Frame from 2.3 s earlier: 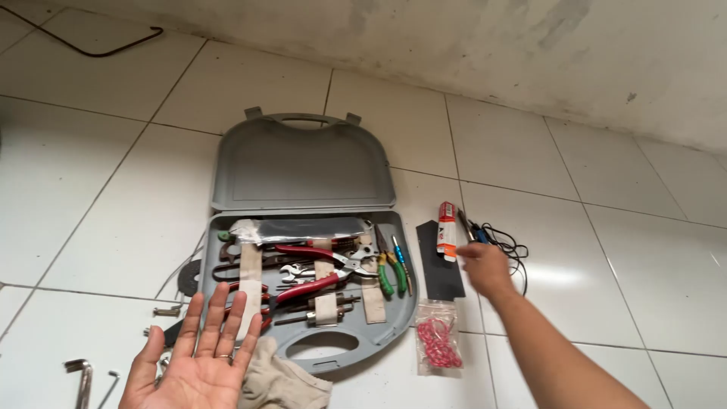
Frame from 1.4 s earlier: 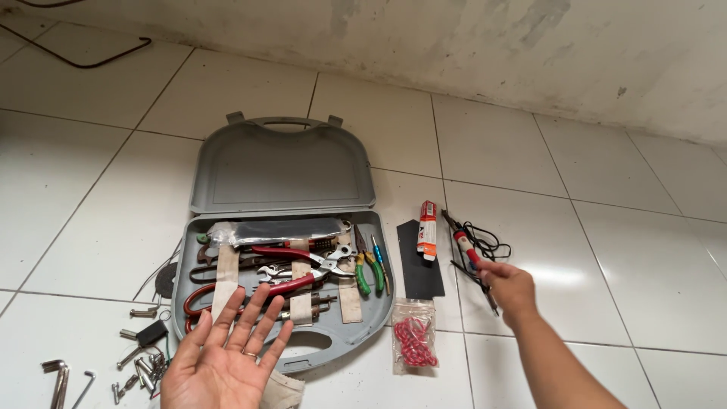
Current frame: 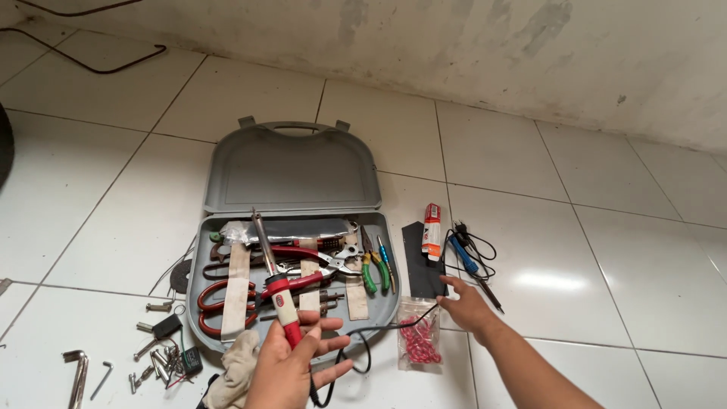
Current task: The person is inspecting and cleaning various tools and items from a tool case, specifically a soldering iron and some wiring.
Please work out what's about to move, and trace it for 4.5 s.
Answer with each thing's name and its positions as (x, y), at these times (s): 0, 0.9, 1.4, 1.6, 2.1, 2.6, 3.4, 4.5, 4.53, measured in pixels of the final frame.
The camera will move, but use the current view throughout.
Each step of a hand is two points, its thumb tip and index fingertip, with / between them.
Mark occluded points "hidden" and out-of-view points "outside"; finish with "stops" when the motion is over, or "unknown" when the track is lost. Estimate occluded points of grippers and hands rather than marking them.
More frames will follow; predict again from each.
red and white soldering iron with black cord: (279, 289) (264, 287) (262, 299) (212, 293) (85, 294) (155, 275) (357, 290) (354, 303) (353, 304)
off-white cloth rag: (235, 370) (235, 370) (235, 370) (235, 370) (235, 370) (310, 347) (368, 253) (441, 229) (441, 230)
left hand: (317, 323)/(315, 320) (310, 316)/(311, 308) (301, 320)/(309, 316) (231, 309)/(260, 293) (143, 328)/(161, 303) (205, 319)/(209, 295) (355, 336)/(342, 318) (345, 341)/(342, 329) (344, 340)/(342, 328)
right hand: (439, 299)/(444, 282) (576, 168)/(579, 149) (460, 212)/(451, 193) (380, 383)/(340, 387) (310, 398)/(292, 387) (345, 314)/(351, 301) (389, 250)/(383, 232) (467, 178)/(454, 169) (466, 183)/(452, 176)

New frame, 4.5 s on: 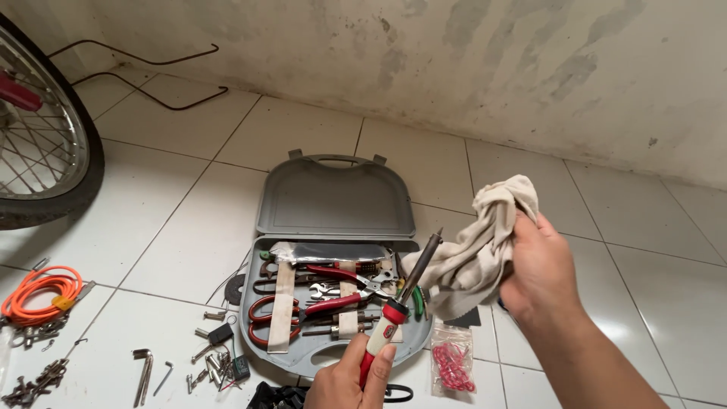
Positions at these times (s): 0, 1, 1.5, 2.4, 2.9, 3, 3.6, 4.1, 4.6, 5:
red and white soldering iron with black cord: (393, 315) (373, 275) (369, 282) (290, 272) (204, 298) (214, 297) (175, 307) outside (328, 279) (289, 268)
off-white cloth rag: (477, 248) (385, 310) (386, 335) (431, 305) (436, 321) (433, 320) (366, 323) (417, 321) (368, 296) (374, 290)
left hand: (385, 347)/(381, 338) (355, 326)/(360, 321) (342, 307)/(365, 311) (302, 296)/(322, 332) (262, 291)/(290, 296) (270, 293)/(296, 299) (242, 293)/(265, 295) (83, 302)/(123, 297) (343, 312)/(348, 298) (304, 310)/(309, 295)
right hand: (499, 208)/(486, 201) (373, 306)/(367, 294) (367, 306)/(354, 304) (420, 326)/(403, 306) (415, 332)/(411, 311) (412, 329)/(410, 303) (377, 340)/(360, 314) (429, 334)/(418, 307) (386, 325)/(374, 294) (398, 316)/(384, 288)

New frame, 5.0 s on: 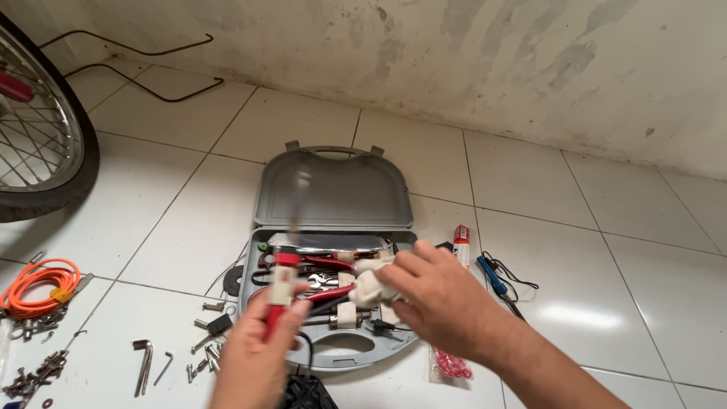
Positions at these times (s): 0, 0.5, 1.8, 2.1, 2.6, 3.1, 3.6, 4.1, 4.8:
red and white soldering iron with black cord: (286, 262) (54, 290) (101, 280) (268, 264) (338, 275) (326, 270) (320, 273) (358, 276) (377, 297)
off-white cloth rag: (371, 284) (463, 236) (456, 260) (421, 303) (391, 313) (374, 266) (413, 240) (385, 263) (389, 261)
left hand: (302, 304)/(307, 289) (123, 313)/(108, 302) (176, 305)/(166, 297) (303, 304)/(301, 289) (368, 327)/(364, 302) (342, 322)/(354, 329) (348, 315)/(346, 320) (361, 333)/(348, 294) (374, 341)/(368, 317)
right hand: (397, 309)/(382, 281) (471, 249)/(467, 232) (456, 269)/(454, 250) (424, 263)/(406, 260) (392, 298)/(375, 289) (379, 288)/(380, 233) (417, 250)/(417, 232) (385, 293)/(391, 265) (421, 275)/(411, 253)

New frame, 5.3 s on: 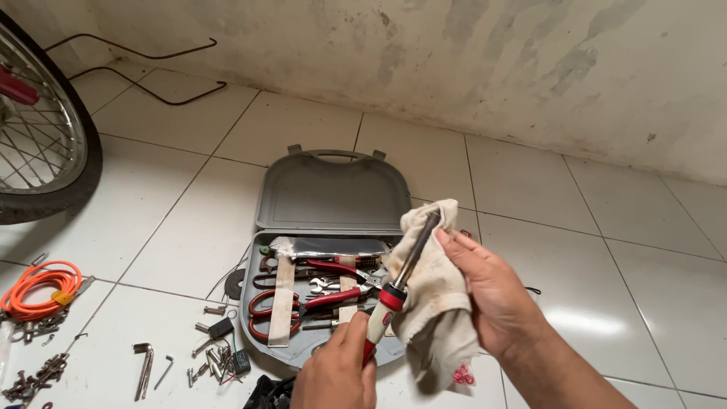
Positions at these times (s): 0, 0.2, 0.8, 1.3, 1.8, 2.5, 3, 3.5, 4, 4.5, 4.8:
red and white soldering iron with black cord: (390, 301) (386, 305) (389, 313) (357, 295) (366, 301) (327, 264) (307, 229) (285, 228) (262, 221) (277, 276) (257, 245)
off-white cloth rag: (436, 295) (475, 259) (460, 280) (465, 253) (418, 273) (407, 268) (417, 286) (385, 318) (376, 380) (387, 303) (406, 307)
left hand: (368, 366)/(366, 305) (357, 370)/(359, 319) (353, 372)/(361, 318) (366, 338)/(360, 323) (367, 333)/(358, 330) (304, 286)/(346, 300) (290, 259)/(335, 261) (292, 251)/(327, 244) (289, 249)/(299, 236) (327, 256)/(338, 252) (311, 238)/(316, 238)
right hand: (448, 232)/(426, 232) (500, 195)/(472, 197) (475, 232)/(456, 224) (482, 207)/(468, 205) (434, 243)/(432, 224) (427, 261)/(421, 234) (436, 265)/(428, 241) (406, 346)/(386, 326) (396, 353)/(380, 334) (395, 300)/(385, 286) (416, 302)/(405, 287)

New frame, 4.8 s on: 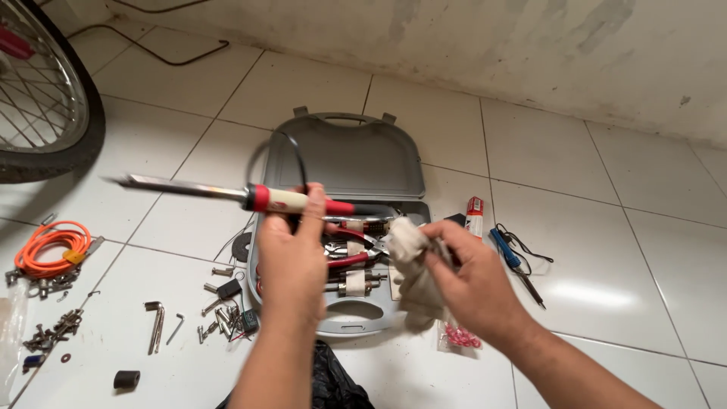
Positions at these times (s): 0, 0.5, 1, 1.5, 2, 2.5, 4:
red and white soldering iron with black cord: (261, 199) (277, 132) (273, 6) outside outside outside outside
off-white cloth rag: (413, 264) (450, 244) (429, 80) (272, 86) (323, 151) (350, 110) (377, 164)
left hand: (317, 192)/(323, 193) (327, 144)/(326, 143) (294, 53)/(310, 60) outside/(304, 41) outside outside/(302, 23) outside/(296, 14)
right hand: (424, 260)/(413, 244) (460, 206)/(449, 193) (434, 1)/outside (287, 24)/outside (354, 89)/(308, 56) (400, 33)/outside (405, 109)/(408, 61)

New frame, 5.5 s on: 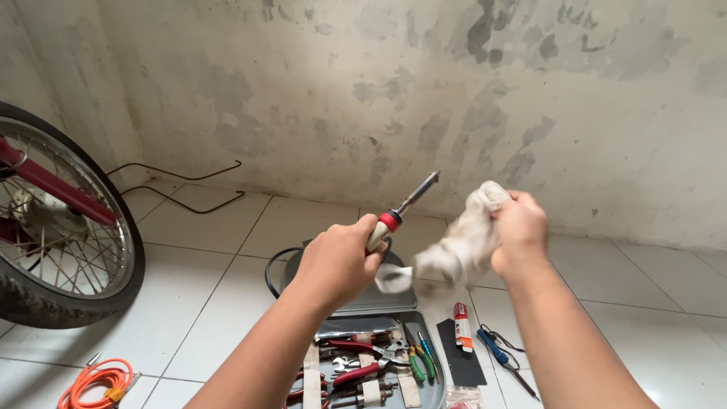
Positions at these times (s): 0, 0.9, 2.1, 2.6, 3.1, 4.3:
red and white soldering iron with black cord: (387, 223) (427, 238) (419, 215) (379, 200) (365, 177) (355, 170)
off-white cloth rag: (463, 241) (451, 262) (447, 240) (495, 262) (448, 283) (460, 301)
left hand: (382, 251)/(374, 237) (402, 243)/(386, 235) (411, 268)/(399, 259) (378, 225)/(383, 249) (361, 209)/(366, 227) (366, 193)/(359, 223)
right hand: (496, 194)/(498, 187) (458, 193)/(445, 189) (451, 161)/(444, 157) (472, 188)/(466, 177) (426, 223)/(426, 221) (413, 249)/(407, 239)

